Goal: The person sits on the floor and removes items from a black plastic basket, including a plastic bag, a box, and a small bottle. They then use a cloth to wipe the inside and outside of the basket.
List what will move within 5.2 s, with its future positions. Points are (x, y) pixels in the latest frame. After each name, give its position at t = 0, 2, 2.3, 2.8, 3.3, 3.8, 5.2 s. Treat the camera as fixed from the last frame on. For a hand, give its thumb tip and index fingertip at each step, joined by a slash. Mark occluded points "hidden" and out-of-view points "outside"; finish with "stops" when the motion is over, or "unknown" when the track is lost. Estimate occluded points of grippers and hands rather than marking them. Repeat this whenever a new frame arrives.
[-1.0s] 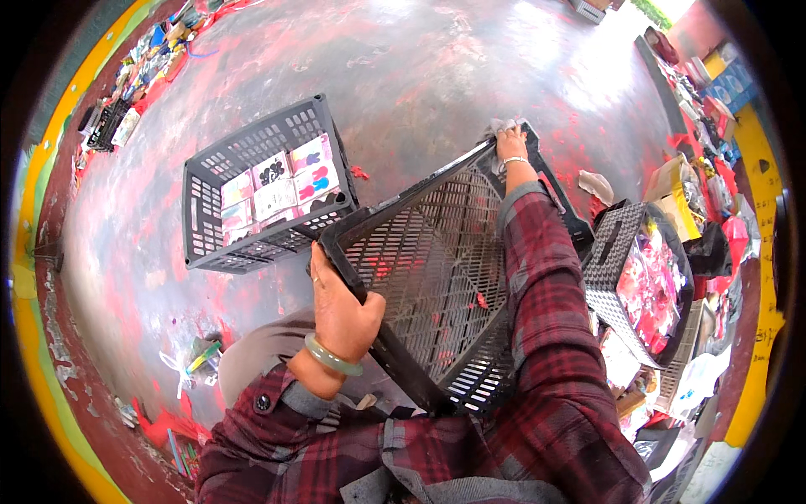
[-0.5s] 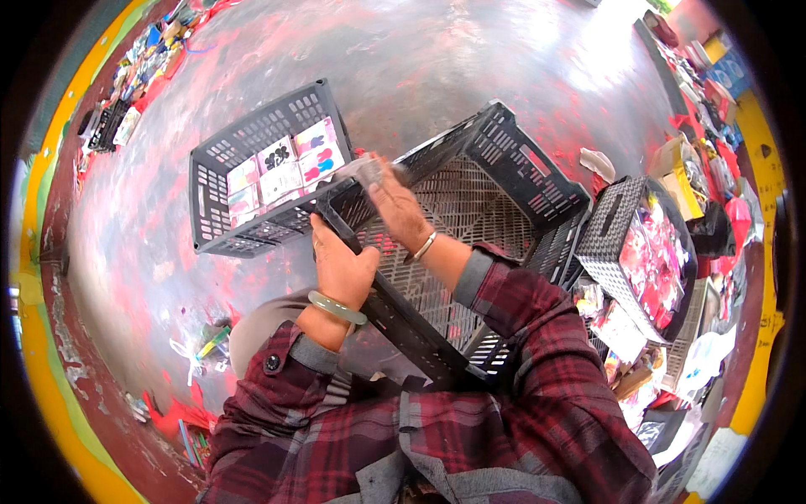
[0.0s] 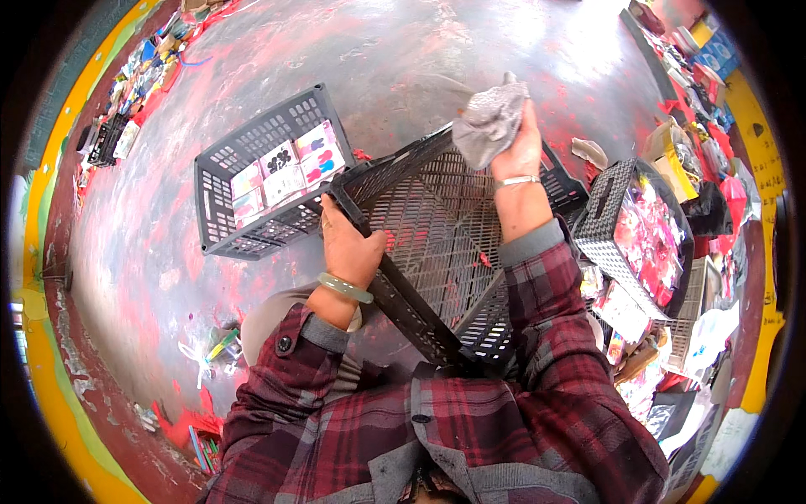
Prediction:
empty black plastic crate: (453, 237) (453, 217) (448, 210) (449, 197) (455, 198) (460, 196) (461, 208)
grey cleaning cloth: (489, 122) (382, 209) (433, 168) (445, 156) (357, 217) (454, 156) (426, 145)
left hand: (375, 229)/(323, 194) (369, 232)/(321, 192) (381, 230)/(340, 186) (381, 236)/(335, 189) (377, 233)/(331, 189) (379, 234)/(336, 188) (369, 234)/(337, 198)
right hand: (526, 100)/(500, 85) (388, 232)/(378, 217) (444, 174)/(439, 167) (441, 167)/(438, 156) (353, 244)/(341, 227) (455, 160)/(450, 152) (429, 149)/(426, 138)

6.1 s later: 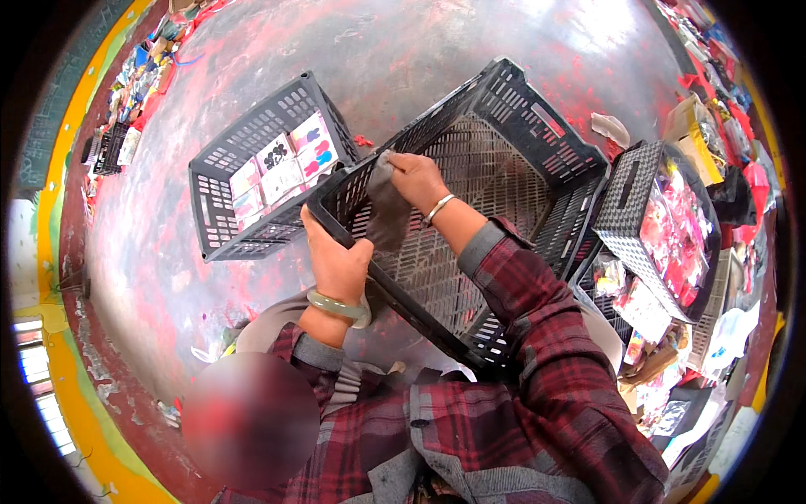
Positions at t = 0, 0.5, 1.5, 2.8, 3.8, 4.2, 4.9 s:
empty black plastic crate: (466, 208) (469, 209) (495, 216) (473, 217) (481, 200) (470, 208) (468, 208)
grey cleaning cloth: (385, 202) (376, 205) (380, 237) (394, 207) (395, 205) (458, 118) (452, 122)
left hand: (357, 239)/(325, 202) (359, 239)/(317, 205) (364, 255)/(350, 239) (344, 264)/(337, 256) (368, 223)/(364, 213) (376, 212)/(367, 213) (374, 214)/(367, 214)
right hand: (390, 167)/(387, 157) (377, 176)/(365, 161) (366, 195)/(370, 205) (386, 223)/(383, 210) (396, 200)/(396, 194) (457, 114)/(455, 109) (455, 124)/(450, 116)

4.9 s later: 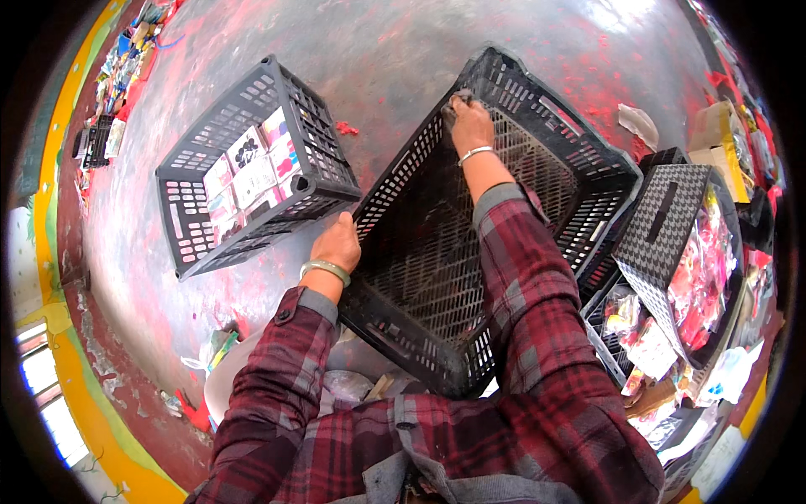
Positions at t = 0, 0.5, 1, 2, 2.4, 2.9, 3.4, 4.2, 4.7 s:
grey cleaning cloth: (455, 108) (402, 187) (406, 173) (447, 166) (452, 144) (456, 111) (433, 147) (485, 55) (408, 82)
right hand: (458, 111)/(453, 101) (416, 166)/(417, 160) (411, 152)/(420, 158) (455, 132)/(461, 134) (449, 105)/(456, 107) (458, 96)/(470, 96) (432, 140)/(433, 137) (469, 72)/(484, 64) (413, 106)/(413, 83)

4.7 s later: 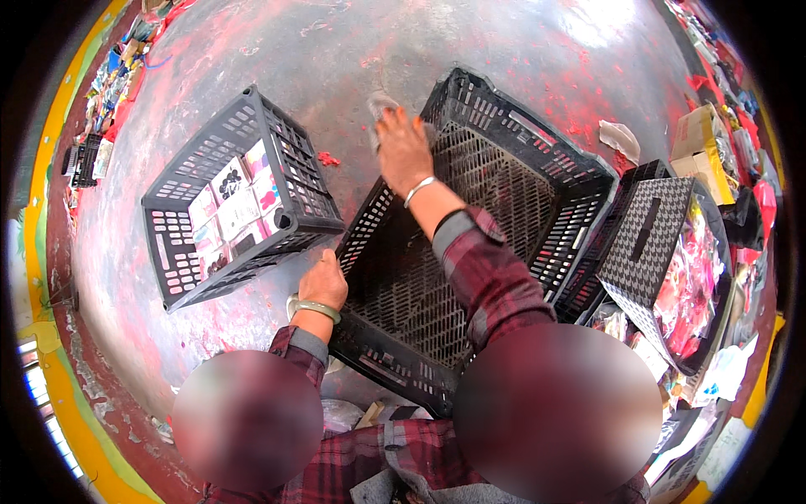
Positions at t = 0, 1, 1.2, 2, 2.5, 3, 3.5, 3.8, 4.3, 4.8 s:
grey cleaning cloth: (385, 113) (451, 108) (462, 101) (601, 143) (514, 70) (427, 87) (549, 120) (500, 107) (582, 143) (598, 163)
right hand: (391, 138)/(391, 115) (460, 68)/(460, 66) (487, 83)/(489, 88) (648, 138)/(633, 130) (563, 42)/(542, 41) (428, 96)/(431, 81) (551, 103)/(553, 104) (506, 110)/(511, 88) (598, 154)/(597, 142) (606, 170)/(606, 166)

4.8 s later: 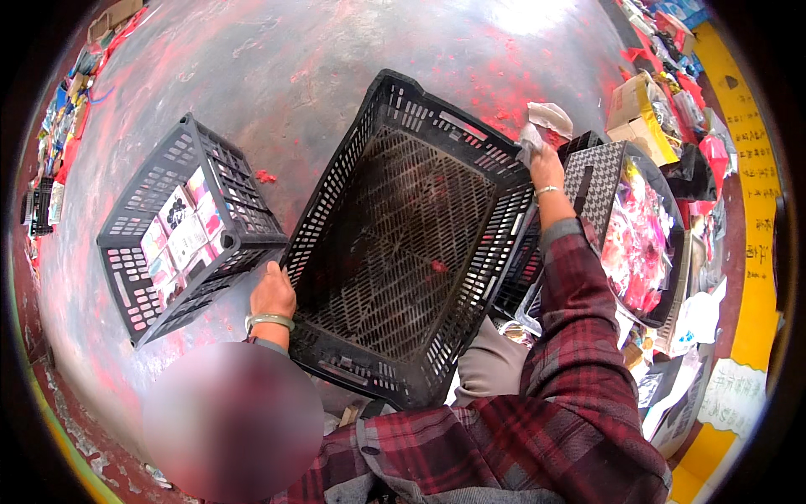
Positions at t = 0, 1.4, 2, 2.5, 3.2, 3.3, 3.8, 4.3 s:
empty black plastic crate: (403, 242) (406, 246) (384, 232) (383, 239) (385, 249) (387, 253) (375, 288) (360, 270)
grey cleaning cloth: (529, 142) (530, 136) (513, 146) (494, 165) (450, 289) (439, 317) (433, 351) (341, 347)
left hand: (285, 269)/(276, 273) (285, 264)/(277, 262) (268, 252)/(258, 249) (269, 250)/(262, 251) (269, 247)/(266, 241) (273, 243)/(268, 236) (266, 230)/(260, 224) (103, 358)/(114, 344)
right hand: (537, 148)/(537, 145) (576, 131)/(575, 122) (503, 151)/(511, 150) (491, 165)/(493, 168) (453, 300)/(454, 300) (443, 327)/(446, 328) (441, 365)/(437, 355) (366, 364)/(361, 350)

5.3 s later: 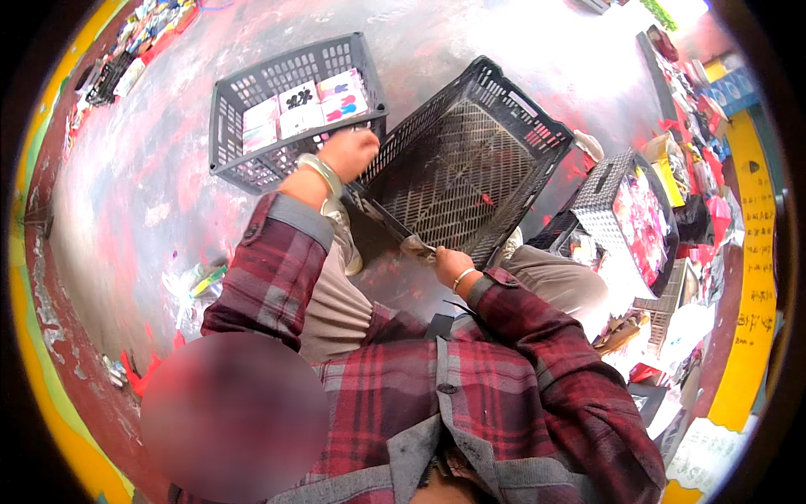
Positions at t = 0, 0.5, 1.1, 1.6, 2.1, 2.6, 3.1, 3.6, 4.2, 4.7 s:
empty black plastic crate: (460, 170) (495, 165) (538, 158) (556, 123) (551, 173) (547, 157) (559, 149) (560, 151) (573, 162) (579, 162)
grey cleaning cloth: (419, 249) (541, 157) (672, 127) (703, 153) (627, 109) (616, 85) (594, 74) (558, 86) (573, 95) (624, 93)
left hand: (374, 151)/(372, 146) (485, 126)/(459, 112) (552, 134)/(523, 129) (551, 60)/(528, 59) (575, 94)/(553, 88) (569, 53)/(549, 42) (494, 34)/(495, 36) (509, 45)/(510, 50) (517, 50)/(515, 49) (507, 49)/(508, 51)
right hand: (441, 259)/(443, 258) (581, 167)/(570, 156) (703, 140)/(701, 123) (732, 160)/(725, 140) (657, 107)/(665, 106) (620, 86)/(620, 88) (606, 77)/(605, 76) (570, 96)/(569, 89) (584, 117)/(577, 99) (637, 107)/(635, 92)

